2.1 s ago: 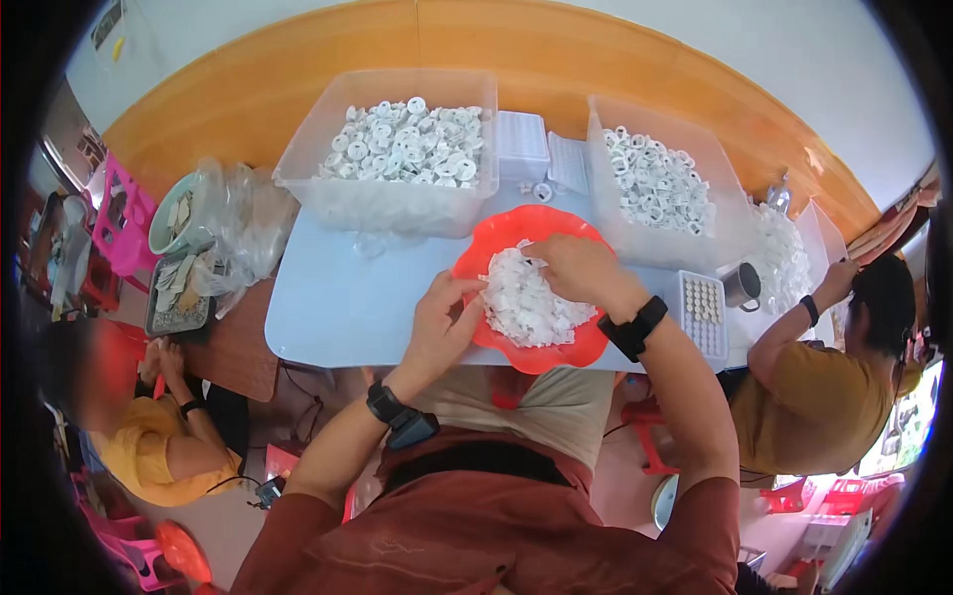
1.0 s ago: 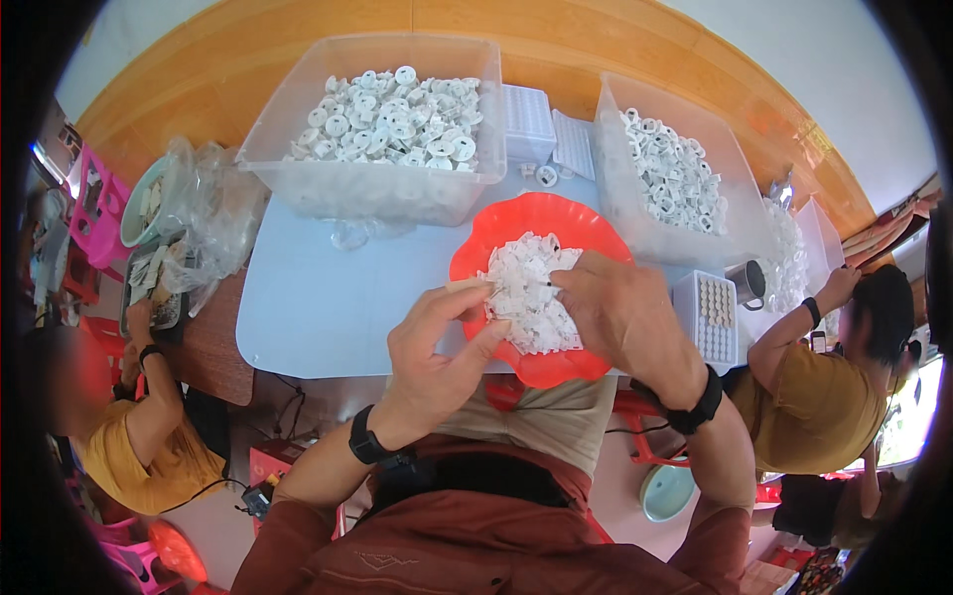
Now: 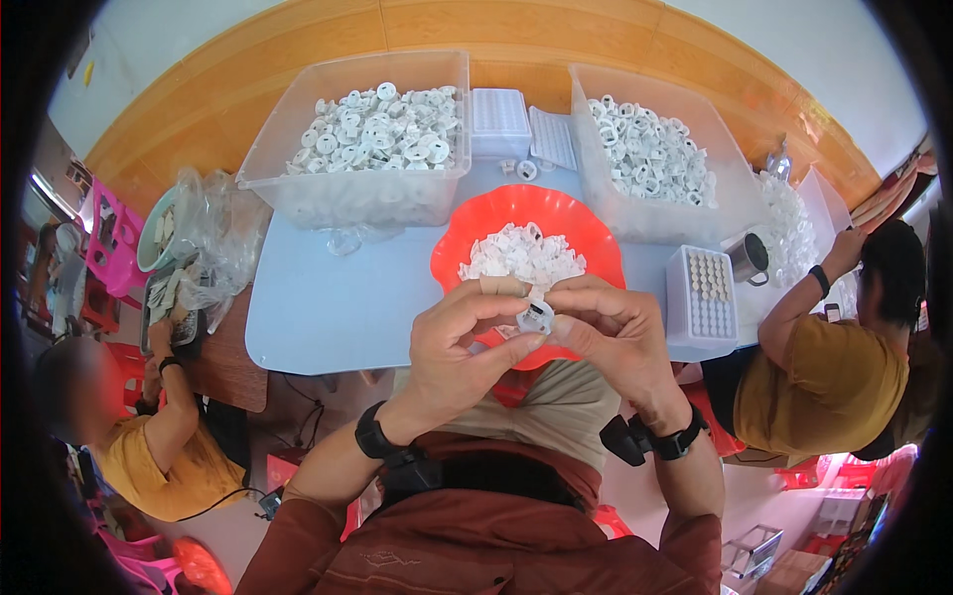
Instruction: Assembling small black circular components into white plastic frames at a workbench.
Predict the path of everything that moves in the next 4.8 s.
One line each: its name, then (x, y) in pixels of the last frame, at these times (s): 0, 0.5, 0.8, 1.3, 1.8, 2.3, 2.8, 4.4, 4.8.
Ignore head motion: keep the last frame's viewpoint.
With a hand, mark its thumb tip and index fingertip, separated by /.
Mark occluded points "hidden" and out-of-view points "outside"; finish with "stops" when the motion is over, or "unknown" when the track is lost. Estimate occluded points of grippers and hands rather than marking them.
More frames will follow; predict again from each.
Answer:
white round plastic frame: (535, 317) (545, 318) (549, 319) (550, 317) (537, 312) (521, 305) (535, 315) (561, 323) (560, 320)
small button cell: hidden hidden hidden hidden hidden hidden hidden (660, 324) (588, 334)
left hand: (529, 341)/(526, 303) (535, 328)/(538, 290) (531, 319)/(542, 297) (532, 318)/(548, 301) (519, 310)/(535, 298) (504, 303)/(518, 290) (518, 312)/(531, 297) (541, 317)/(555, 304) (540, 315)/(556, 304)
right hand: (558, 323)/(545, 299) (567, 320)/(558, 308) (569, 315)/(561, 302) (567, 311)/(560, 301) (576, 305)/(575, 287) (667, 285)/(665, 272) (710, 302)/(707, 295) (666, 332)/(671, 322) (596, 344)/(597, 332)

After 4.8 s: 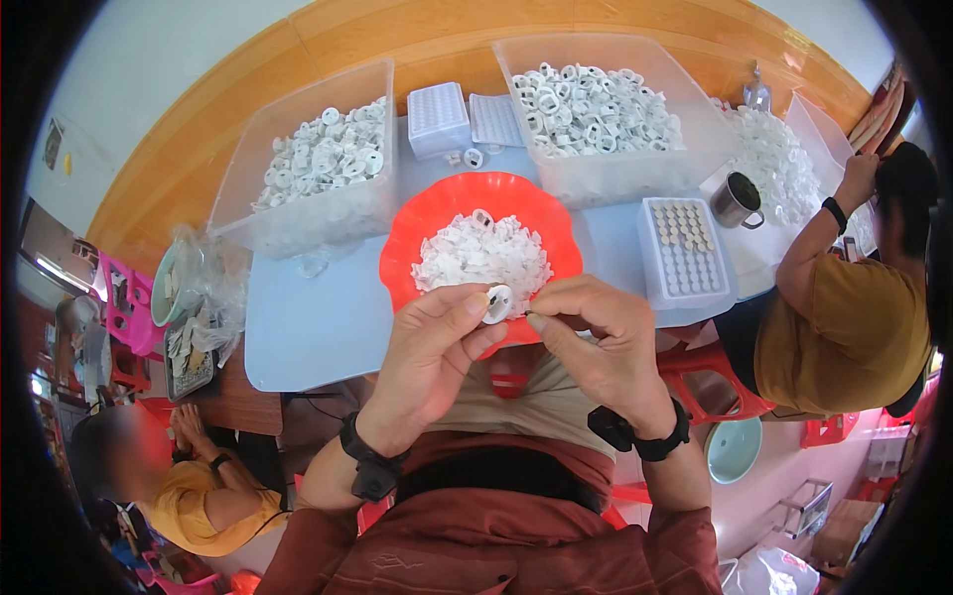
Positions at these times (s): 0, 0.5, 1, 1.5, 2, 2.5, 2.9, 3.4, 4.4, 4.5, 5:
white round plastic frame: (497, 303) (501, 297) (515, 311) (510, 313) (516, 313) (512, 311) (520, 306) (515, 305) (525, 304) stops
small button cell: (527, 314) (502, 300) hidden hidden hidden hidden hidden hidden hidden hidden hidden
small button cell: hidden hidden hidden hidden hidden (695, 238) (588, 300) (524, 305) (528, 310) (530, 311) hidden
left hand: (472, 302)/(491, 288) (477, 299)/(492, 288) (492, 316)/(506, 304) (490, 314)/(503, 303) (494, 311)/(505, 300) (487, 306)/(501, 298) (498, 307)/(511, 292) (491, 303)/(505, 293) (511, 311)/(519, 296) (512, 316)/(520, 297) (516, 318)/(523, 301)
right hand: (540, 323)/(536, 310) (518, 313)/(516, 301) (525, 312)/(535, 305) (634, 283)/(636, 270) (695, 251)/(693, 242) (702, 251)/(703, 246) (597, 310)/(599, 298) (536, 320)/(537, 306) (541, 322)/(538, 311) (540, 324)/(538, 314) (545, 330)/(540, 314)

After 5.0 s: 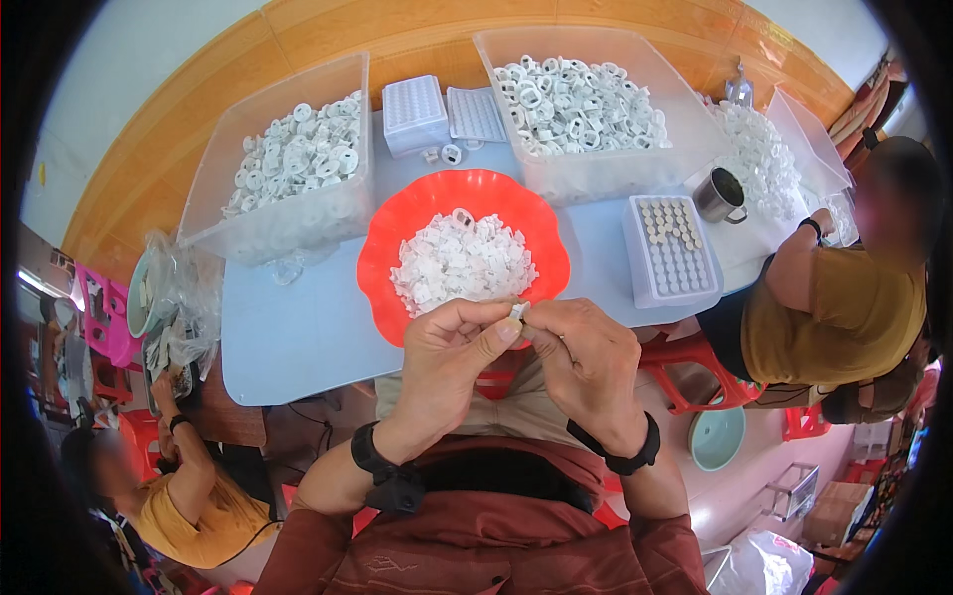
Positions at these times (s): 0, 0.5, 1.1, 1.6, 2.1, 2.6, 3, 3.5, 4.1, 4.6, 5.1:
white round plastic frame: (518, 314) (530, 324) (528, 320) (528, 321) (531, 325) (521, 333) (521, 350) (528, 370) (534, 391) (539, 405) (543, 415)
left hand: (505, 326)/(512, 307) (514, 335)/(526, 316) (513, 332)/(525, 312) (515, 335)/(525, 313) (518, 342)/(530, 322) (502, 337)/(517, 323) (506, 354)/(521, 337) (510, 371)/(528, 357) (514, 389)/(535, 375) (516, 407)/(539, 389) (518, 418)/(535, 399)
right hand: (535, 336)/(531, 321) (531, 336)/(544, 317) (531, 338)/(540, 316) (537, 342)/(544, 339) (533, 343)/(543, 330) (527, 353)/(536, 340) (528, 365)/(538, 354) (537, 371)/(545, 368) (540, 395)/(549, 385) (550, 408)/(557, 401) (552, 429)/(559, 417)

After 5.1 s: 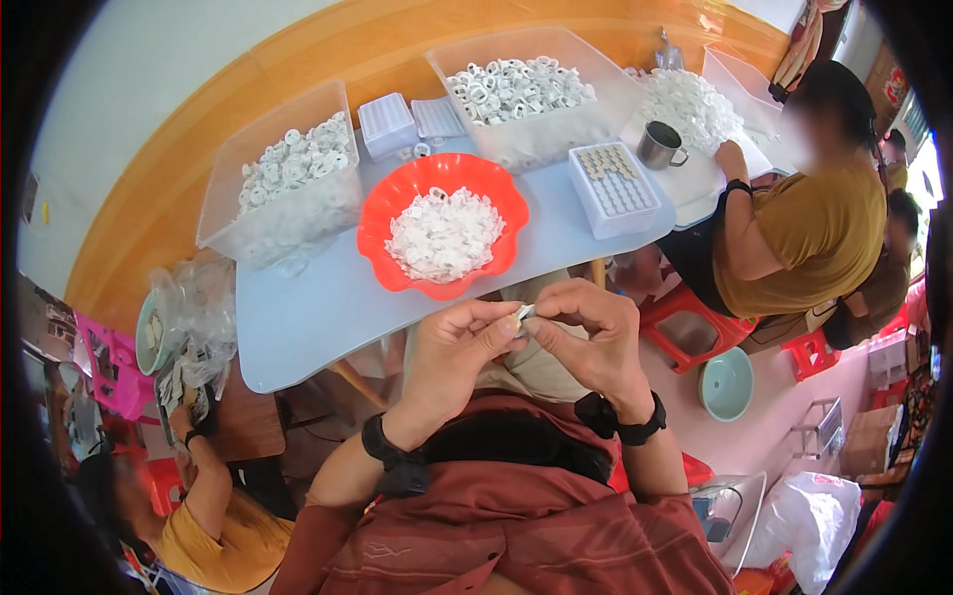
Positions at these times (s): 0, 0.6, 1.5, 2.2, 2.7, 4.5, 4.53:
white round plastic frame: (524, 317) (541, 317) (542, 316) (544, 320) (546, 322) (447, 301) (445, 301)
left hand: (504, 324)/(516, 308) (536, 333)/(538, 314) (539, 335)/(543, 311) (541, 344)/(541, 315) (543, 342)/(544, 317) (436, 313)/(442, 290) (434, 312)/(440, 289)
right hand: (535, 326)/(537, 313) (555, 328)/(559, 315) (555, 332)/(559, 318) (556, 335)/(563, 325) (557, 337)/(565, 327) (464, 234)/(460, 225) (463, 233)/(459, 226)

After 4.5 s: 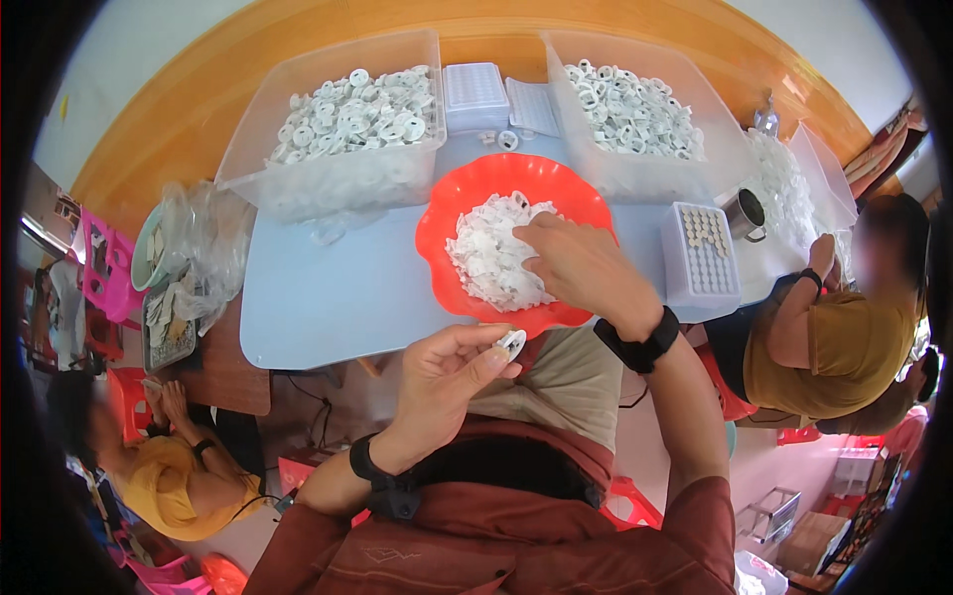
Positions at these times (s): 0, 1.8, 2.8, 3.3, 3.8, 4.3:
white round plastic frame: (511, 345) (511, 321) (509, 328) (510, 328) (522, 346) (535, 351)
small white plastic cover: hidden (549, 300) (521, 320) (518, 323) hidden hidden
left hand: (496, 355)/(508, 329) (493, 325)/(505, 306) (484, 328)/(505, 306) (488, 333)/(503, 310) (503, 352)/(518, 330) (515, 356)/(533, 333)
right hand: (539, 259)/(535, 248) (555, 308)/(550, 293) (533, 326)/(526, 311) (527, 332)/(524, 316) (533, 342)/(533, 328) (550, 348)/(546, 333)

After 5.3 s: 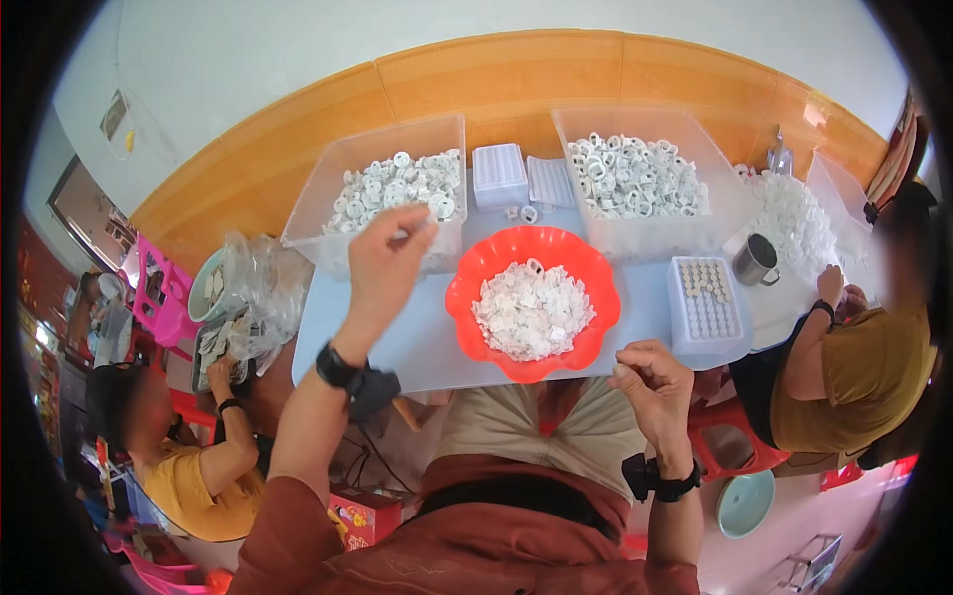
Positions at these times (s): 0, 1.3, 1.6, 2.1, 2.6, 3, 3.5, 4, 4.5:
left hand: (427, 230)/(420, 210) (459, 309)/(468, 295) (461, 311)/(471, 299) (464, 310)/(473, 299) (464, 312)/(473, 301) (467, 313)/(476, 301) (471, 316)/(478, 300) stops
right hand: (615, 369)/(615, 356) (613, 334)/(611, 324) (612, 335)/(611, 326) (613, 331)/(611, 324) stops

